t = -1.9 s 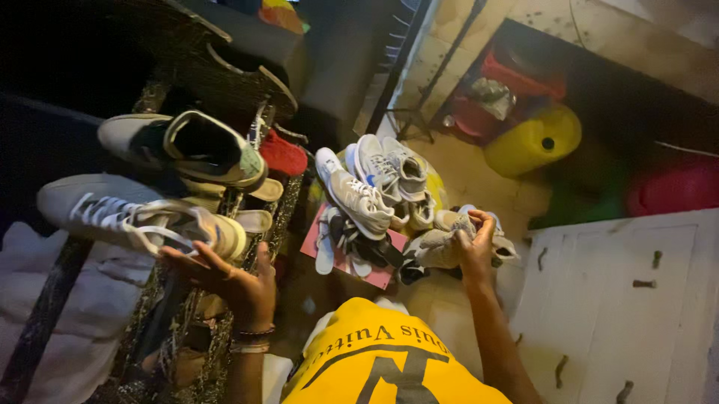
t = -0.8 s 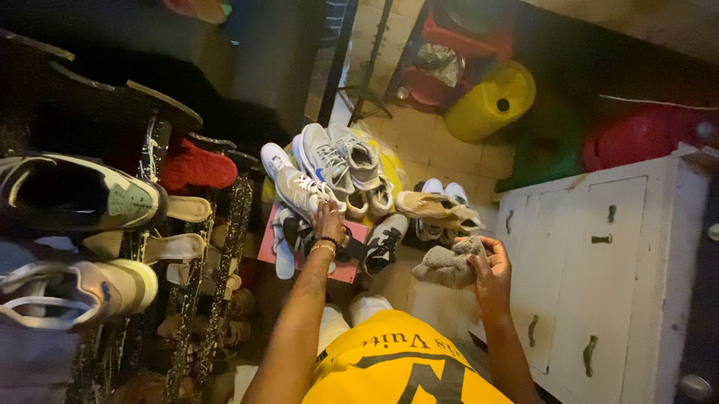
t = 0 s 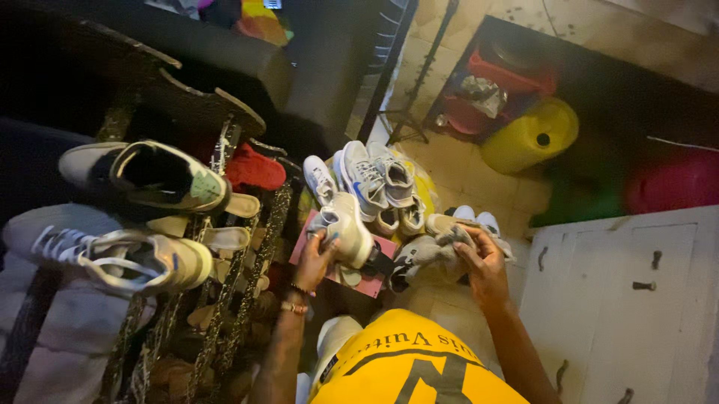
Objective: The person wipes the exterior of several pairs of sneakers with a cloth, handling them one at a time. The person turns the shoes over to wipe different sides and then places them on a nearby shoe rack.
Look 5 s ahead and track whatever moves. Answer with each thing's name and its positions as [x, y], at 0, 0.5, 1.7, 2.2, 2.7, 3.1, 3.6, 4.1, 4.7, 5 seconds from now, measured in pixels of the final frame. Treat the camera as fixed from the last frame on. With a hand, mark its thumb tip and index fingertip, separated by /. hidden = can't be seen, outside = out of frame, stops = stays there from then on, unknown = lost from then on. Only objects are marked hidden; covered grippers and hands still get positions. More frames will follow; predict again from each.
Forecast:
beige sneaker with white laces: [346, 230] [342, 223] [351, 251] [347, 249] [344, 249] [332, 234] [341, 239] [347, 236] [361, 247] [361, 249]
grey cloth: [433, 251] [357, 246] [379, 241] [376, 260] [389, 252] [373, 274] [377, 252] [375, 237] [390, 253] [390, 235]
left hand: [338, 242]/[334, 229] [354, 254]/[347, 237] [362, 285]/[352, 274] [355, 287]/[352, 279] [347, 280]/[342, 273] [345, 266]/[333, 264] [342, 276]/[335, 269] [343, 289]/[338, 287] [352, 300]/[354, 290] [349, 298]/[354, 289]
right hand: [458, 245]/[456, 230] [370, 261]/[360, 242] [372, 258]/[370, 240] [376, 275]/[366, 258] [392, 261]/[385, 247] [380, 287]/[369, 276] [382, 268]/[371, 254] [376, 247]/[369, 234] [397, 269]/[385, 257] [393, 245]/[384, 232]

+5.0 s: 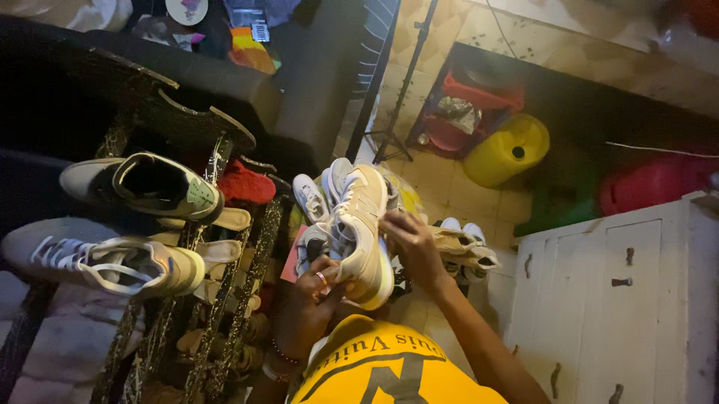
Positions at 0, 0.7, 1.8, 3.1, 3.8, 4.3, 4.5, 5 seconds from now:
beige sneaker with white laces: [362, 233] [334, 238] [343, 237] [364, 218] [368, 222] [388, 235] [377, 246] [373, 243]
grey cloth: [388, 227] [384, 247] [396, 266] [401, 242] [402, 256] [423, 208] [389, 214] [391, 210]
left hand: [351, 285]/[355, 277] [336, 247]/[330, 240] [349, 243]/[343, 229] [375, 246]/[356, 202] [356, 241]/[368, 210] [376, 263]/[383, 230] [383, 272]/[381, 242] [378, 279]/[379, 247]
right hand: [391, 236]/[382, 223] [386, 251]/[383, 238] [396, 259]/[392, 248] [397, 255]/[394, 235] [391, 265]/[393, 244] [426, 203]/[436, 189] [389, 229]/[388, 213] [385, 218]/[382, 209]

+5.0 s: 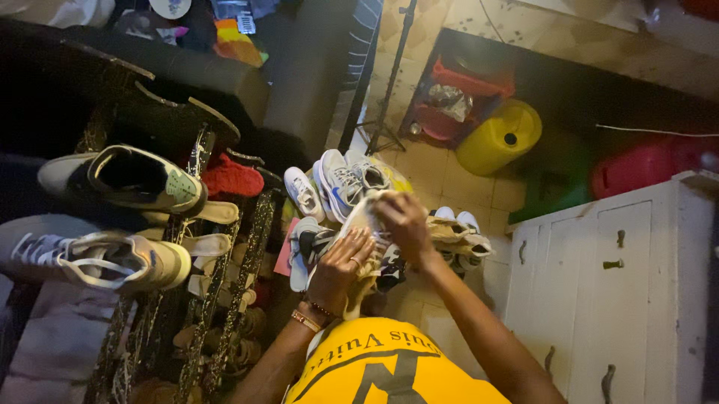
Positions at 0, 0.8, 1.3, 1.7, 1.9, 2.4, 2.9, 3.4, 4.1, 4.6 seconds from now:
beige sneaker with white laces: [364, 238] [373, 232] [349, 225] [372, 221] [372, 223] [378, 230] [360, 232] [363, 243] [356, 242] [353, 243]
grey cloth: [382, 204] [414, 189] [410, 210] [413, 203] [413, 204] [408, 220] [387, 218] [399, 225] [381, 229] [378, 233]
left hand: [370, 273]/[370, 241] [369, 273]/[369, 243] [345, 269]/[338, 237] [362, 286]/[362, 253] [377, 288]/[367, 236] [405, 242]/[362, 201] [389, 237]/[348, 213] [368, 232]/[332, 213] [370, 237]/[337, 218] [366, 239]/[335, 227]
right hand: [376, 212]/[372, 204] [422, 192]/[420, 180] [416, 203]/[410, 188] [397, 214]/[396, 186] [389, 226]/[398, 195] [393, 244]/[404, 211] [390, 245]/[388, 213] [412, 244]/[408, 214] [379, 243]/[375, 228] [376, 247]/[373, 230]

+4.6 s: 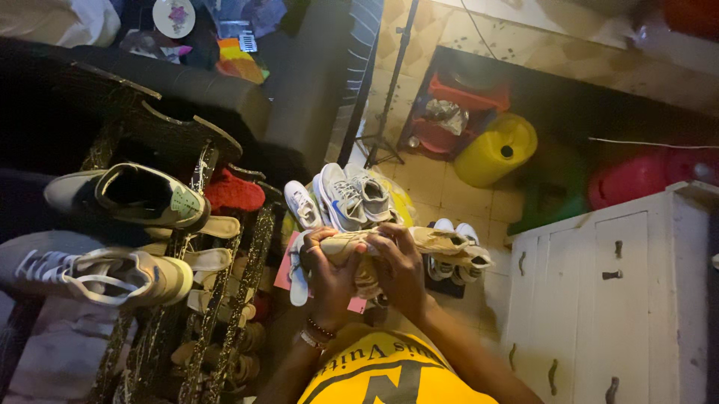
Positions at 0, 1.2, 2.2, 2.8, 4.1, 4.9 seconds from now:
beige sneaker with white laces: [352, 251] [348, 257] [342, 256] [342, 256] [345, 260] [332, 260]
grey cloth: [376, 241] [370, 242] [370, 246] [368, 243] [374, 247] [355, 239]
left hand: [365, 247]/[334, 235] [363, 252]/[329, 239] [359, 252]/[324, 238] [357, 256]/[321, 242] [360, 259]/[325, 243] [340, 252]/[313, 240]
right hand: [374, 255]/[372, 239] [373, 248]/[372, 235] [368, 251]/[368, 242] [366, 247]/[366, 235] [372, 253]/[371, 240] [356, 260]/[360, 236]

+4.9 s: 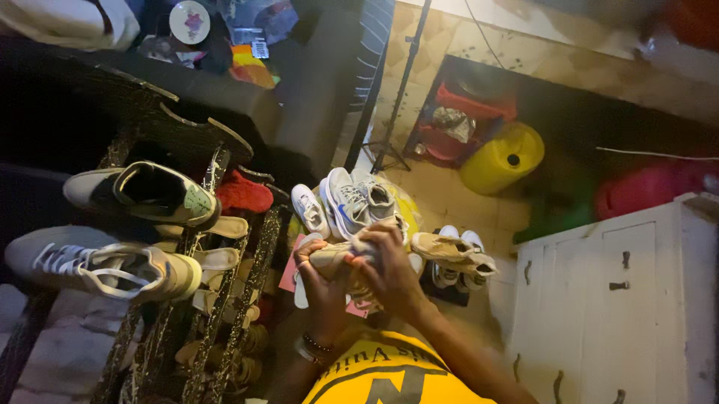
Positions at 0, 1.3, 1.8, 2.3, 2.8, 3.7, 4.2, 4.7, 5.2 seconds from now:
beige sneaker with white laces: [340, 264] [341, 264] [340, 265] [343, 261] [336, 261] [362, 262] [385, 267] [356, 222] [354, 243]
grey cloth: [364, 244] [367, 242] [369, 244] [378, 247] [412, 270] [422, 275] [417, 272] [412, 269] [407, 265]
left hand: [349, 256]/[323, 243] [351, 259]/[318, 245] [351, 263]/[321, 249] [337, 266]/[311, 251] [288, 269]/[272, 254] [334, 274]/[312, 247] [390, 318]/[349, 275] [397, 274]/[347, 222] [351, 251]/[346, 226]
right hand: [365, 264]/[369, 241] [367, 256]/[366, 248] [368, 258]/[367, 252] [379, 251]/[379, 248] [420, 253]/[423, 251] [415, 283]/[424, 251] [422, 260]/[436, 239] [400, 269]/[401, 268] [386, 272]/[393, 269]

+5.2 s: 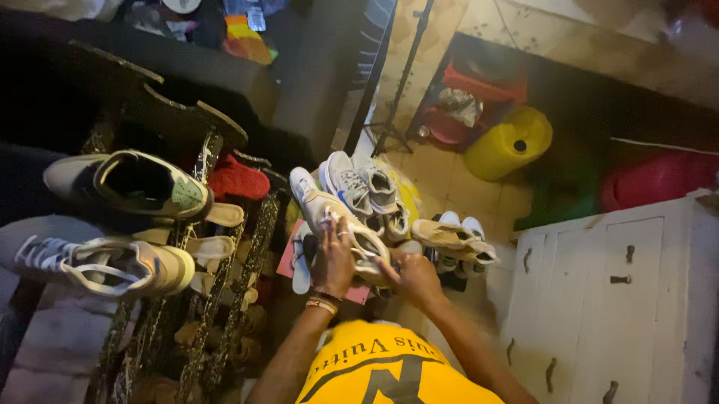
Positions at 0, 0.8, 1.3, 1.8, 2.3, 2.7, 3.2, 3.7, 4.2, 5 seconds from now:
beige sneaker with white laces: [348, 233] [333, 242] [330, 212] [275, 233] [222, 303] [151, 309] [141, 318] [135, 326] stops
beige sneaker with white laces: [92, 258] [92, 258] [92, 258] [92, 258] [92, 258] [92, 258] [92, 258] [92, 258] [77, 270] [222, 296]
grey cloth: [402, 256] hidden hidden hidden [327, 257] stops
left hand: [345, 241]/[340, 216] [332, 250]/[329, 240] [381, 286]/[358, 234] [347, 301]/[281, 255] [281, 337]/[212, 303] [202, 338]/[167, 327] [195, 341]/[173, 328] [215, 337]/[192, 335] [205, 334]/[191, 331] [192, 354]/[183, 344]
right hand: [380, 263]/[388, 259] [347, 264]/[348, 224] [361, 231]/[352, 201] [317, 240]/[298, 212] [256, 294]/[242, 277] [200, 303]/[189, 296] [190, 311]/[181, 308] [153, 321]/[122, 292] [139, 313]/[113, 297] [258, 315]/[244, 303]

